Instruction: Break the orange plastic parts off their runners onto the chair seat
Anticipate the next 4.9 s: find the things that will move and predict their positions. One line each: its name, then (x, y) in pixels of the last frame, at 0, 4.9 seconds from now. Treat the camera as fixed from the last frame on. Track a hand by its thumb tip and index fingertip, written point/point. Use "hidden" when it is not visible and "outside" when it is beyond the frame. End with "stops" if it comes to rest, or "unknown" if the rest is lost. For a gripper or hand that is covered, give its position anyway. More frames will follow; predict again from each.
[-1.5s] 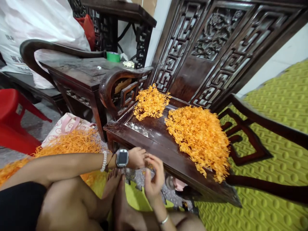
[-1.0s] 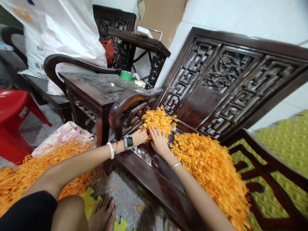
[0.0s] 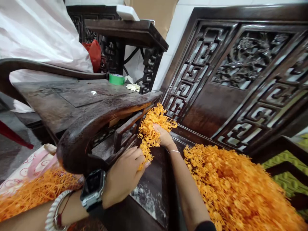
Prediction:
right hand: (153, 138)/(150, 127) (157, 125)/(160, 120)

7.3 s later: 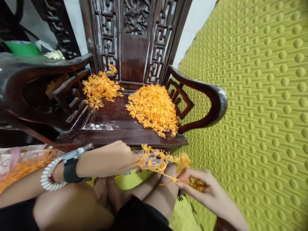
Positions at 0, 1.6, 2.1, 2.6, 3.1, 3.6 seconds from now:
bunch of orange plastic runners with parts: (164, 164) (132, 188) (115, 199) (140, 197) (118, 203) outside
left hand: (138, 162)/(133, 164) (135, 179)/(134, 196) (124, 189)/(119, 225) (135, 196)/(137, 213) (79, 199)/(107, 156) (112, 218)/(130, 185)

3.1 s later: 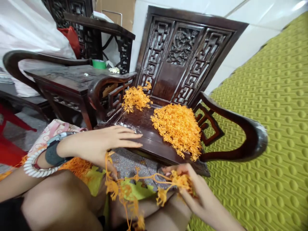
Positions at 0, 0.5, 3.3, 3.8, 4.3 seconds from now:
bunch of orange plastic runners with parts: (140, 189) (136, 227) (141, 200) (127, 154) (136, 176)
left hand: (114, 171)/(140, 147) (134, 197)/(151, 179) unknown
right hand: (181, 184)/(173, 171) (153, 198)/(150, 188) (169, 200)/(163, 198) (142, 150)/(140, 154) (149, 175)/(148, 176)

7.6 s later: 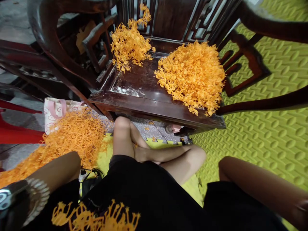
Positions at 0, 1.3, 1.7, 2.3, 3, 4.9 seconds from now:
bunch of orange plastic runners with parts: hidden (38, 213) (72, 162) outside (54, 164) hidden

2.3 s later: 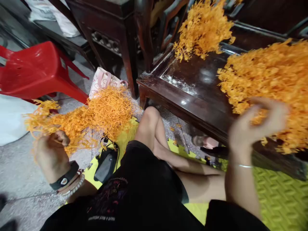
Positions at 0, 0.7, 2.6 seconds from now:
bunch of orange plastic runners with parts: (46, 122) (92, 127) hidden
left hand: (54, 136)/(56, 136) (101, 129)/(94, 128) (107, 96)/(108, 98)
right hand: (217, 112)/(211, 103) (125, 123)/(126, 123) (133, 147)/(129, 143)

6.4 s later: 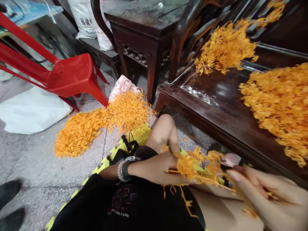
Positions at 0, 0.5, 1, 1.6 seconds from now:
bunch of orange plastic runners with parts: (197, 170) (180, 149) (208, 140) (234, 147)
left hand: (192, 185)/(198, 182) (173, 143)/(156, 153) (205, 139)/(188, 155) (206, 135)/(200, 145)

